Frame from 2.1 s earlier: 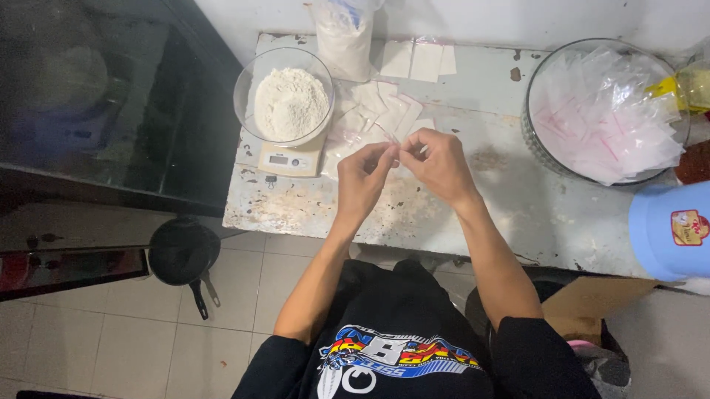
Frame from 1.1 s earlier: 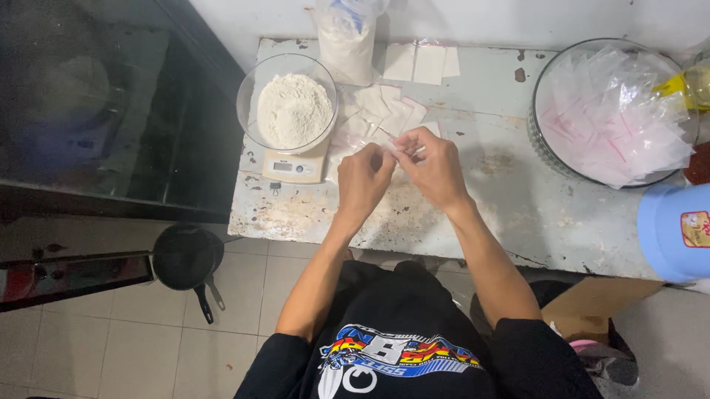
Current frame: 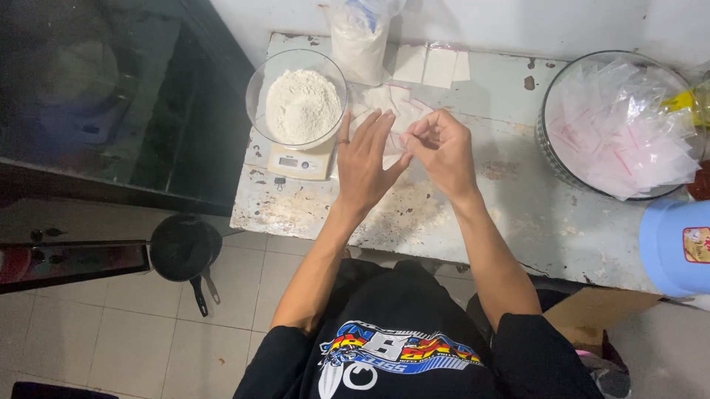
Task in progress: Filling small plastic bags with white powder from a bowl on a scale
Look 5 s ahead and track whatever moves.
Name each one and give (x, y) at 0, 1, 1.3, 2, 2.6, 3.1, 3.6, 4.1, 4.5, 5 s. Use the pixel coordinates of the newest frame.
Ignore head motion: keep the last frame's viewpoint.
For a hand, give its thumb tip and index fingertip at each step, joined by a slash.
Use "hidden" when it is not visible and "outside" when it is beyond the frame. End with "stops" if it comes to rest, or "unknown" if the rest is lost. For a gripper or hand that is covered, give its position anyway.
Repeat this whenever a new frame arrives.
small clear zip bag: (395, 146) (389, 151) (361, 141) (278, 97) (260, 91) (268, 93) (260, 93) (254, 94) (265, 94) (274, 91)
left hand: (409, 152)/(394, 116) (401, 155)/(394, 131) (374, 143)/(340, 120) (234, 92)/(268, 63) (187, 74)/(260, 71) (211, 73)/(279, 74) (206, 77)/(275, 76) (196, 77)/(265, 76) (199, 77)/(270, 75) (208, 92)/(220, 41)
right hand: (401, 137)/(414, 135) (396, 150)/(397, 142) (384, 131)/(390, 123) (296, 102)/(293, 101) (296, 101)/(298, 90) (290, 121)/(286, 113) (293, 119)/(300, 129) (283, 125)/(279, 118) (293, 111)/(289, 108) (289, 105)/(290, 111)

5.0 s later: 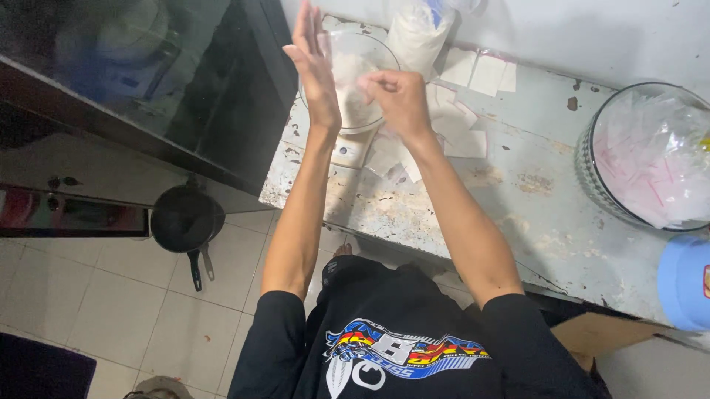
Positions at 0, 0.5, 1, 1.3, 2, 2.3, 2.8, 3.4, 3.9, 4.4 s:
small clear zip bag: (346, 64) (357, 54) (350, 65) (339, 78) (328, 90) (408, 132) (693, 160) hidden hidden hidden
small clear zip bag: hidden hidden hidden hidden hidden hidden hidden (441, 156) (427, 155) (404, 177)
left hand: (290, 53)/(305, 4) (343, 66)/(351, 68) (337, 72)/(343, 78) (329, 85)/(332, 90) (315, 96)/(323, 105) (404, 112)/(401, 109) (505, 149)/(503, 153) (423, 165)/(418, 147) (428, 167)/(421, 159) (405, 182)/(394, 185)
right hand: (359, 81)/(357, 87) (364, 73)/(362, 74) (358, 78)/(361, 84) (350, 91)/(352, 92) (341, 95)/(339, 100) (420, 142)/(420, 141) (668, 177)/(667, 171) (705, 159)/(703, 141) (468, 170)/(465, 159) (397, 122)/(399, 104)

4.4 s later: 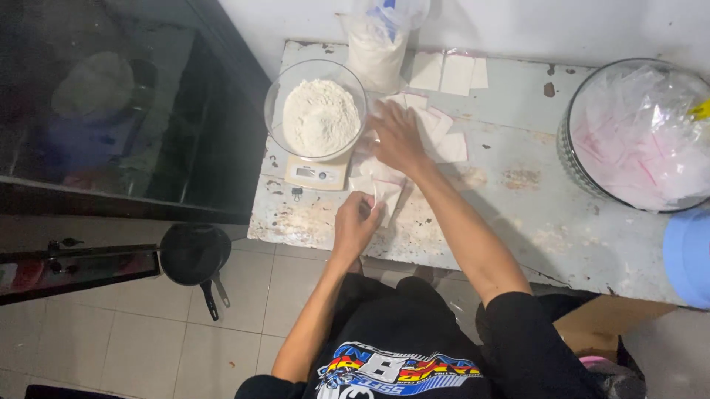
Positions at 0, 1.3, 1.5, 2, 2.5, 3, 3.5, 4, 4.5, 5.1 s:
small clear zip bag: (383, 199) (439, 175) (448, 177) (441, 182) stops
pile of small powder-filled bags: (408, 139) (425, 154) stops
left hand: (383, 206)/(374, 209) (429, 185)/(417, 183) (437, 188)/(425, 182) (443, 166)/(430, 170) (440, 169)/(438, 169) (436, 169)/(437, 167) (438, 166)/(436, 164) (439, 166)/(433, 165) (440, 169)/(437, 166) (441, 163)/(440, 161)
right hand: (369, 144)/(368, 126) (458, 162)/(450, 158) (469, 165)/(463, 161) (453, 171)/(453, 163) (442, 174)/(444, 168) (447, 182)/(450, 174) (450, 170)/(447, 165) (445, 177)/(445, 174) (444, 173)/(442, 168) (444, 170)/(445, 167)

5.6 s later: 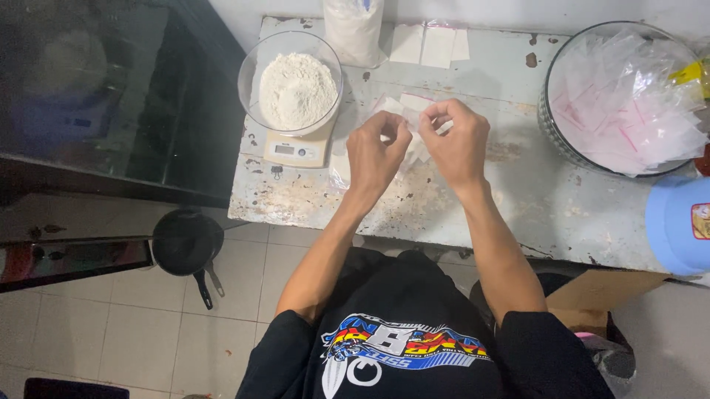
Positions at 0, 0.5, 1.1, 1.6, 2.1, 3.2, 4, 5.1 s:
small clear zip bag: (414, 140) (415, 122) (410, 120) (412, 128) (340, 75) (245, 68) (273, 64) (289, 58)
left hand: (404, 125)/(403, 128) (428, 133)/(414, 92) (417, 130)/(406, 99) (421, 132)/(412, 108) (327, 97)/(309, 81) (178, 22)/(250, 44) (243, 85)/(231, 49) (235, 79)/(215, 43)
right hand: (424, 117)/(429, 117) (426, 114)/(429, 108) (419, 120)/(417, 112) (422, 119)/(420, 139) (357, 73)/(362, 62) (278, 86)/(269, 73) (281, 77)/(281, 79) (302, 77)/(304, 74)

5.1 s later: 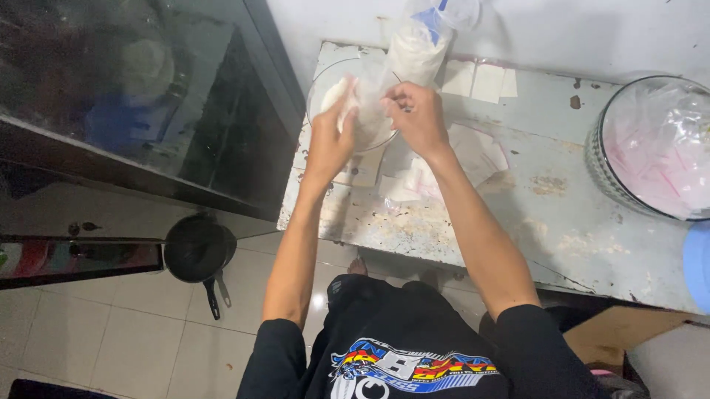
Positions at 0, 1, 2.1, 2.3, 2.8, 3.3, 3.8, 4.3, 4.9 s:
small clear zip bag: (375, 84) (381, 89) (586, 183) (625, 194) (668, 204) outside hidden hidden hidden
small clear zip bag: hidden hidden (403, 199) (403, 199) (403, 199) (403, 199) (403, 199) (398, 191) (390, 195)
left hand: (331, 100)/(319, 66) (360, 102)/(367, 107) (567, 186)/(568, 194) (612, 198)/(608, 204) (650, 207)/(641, 212) (610, 196)/(599, 180) (463, 202)/(456, 194) (400, 208)/(394, 193) (399, 206)/(381, 201)
right hand: (386, 103)/(386, 100) (399, 100)/(397, 99) (586, 198)/(581, 207) (630, 211)/(625, 217) (671, 222)/(662, 227) (688, 164)/(686, 161) (703, 175)/(704, 164) outside/(701, 144) (545, 171)/(544, 168)

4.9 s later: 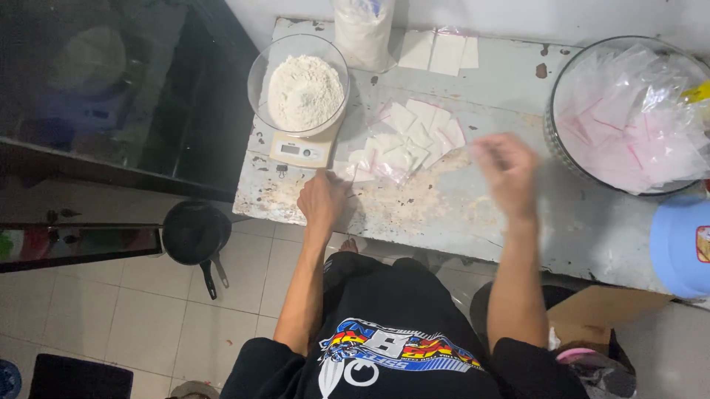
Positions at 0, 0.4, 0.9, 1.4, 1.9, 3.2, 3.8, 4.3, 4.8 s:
small clear zip bag: (342, 175) (360, 169) (387, 167) (390, 171) (393, 177) (388, 159) (369, 167) (345, 168) (351, 156)
left hand: (350, 186)/(334, 181) (361, 166)/(355, 174) (380, 150)/(375, 160) (398, 161)/(396, 157) (386, 166)/(393, 165) (401, 165)/(393, 127) (374, 157)/(361, 145) (344, 161)/(344, 160) (348, 150)/(347, 151)
right hand: (475, 146)/(475, 143) (362, 190)/(370, 177) (389, 164)/(387, 166) (392, 170)/(389, 165) (392, 172)/(390, 172) (396, 150)/(402, 144) (385, 152)/(392, 148) (348, 160)/(358, 148) (356, 150)/(366, 138)

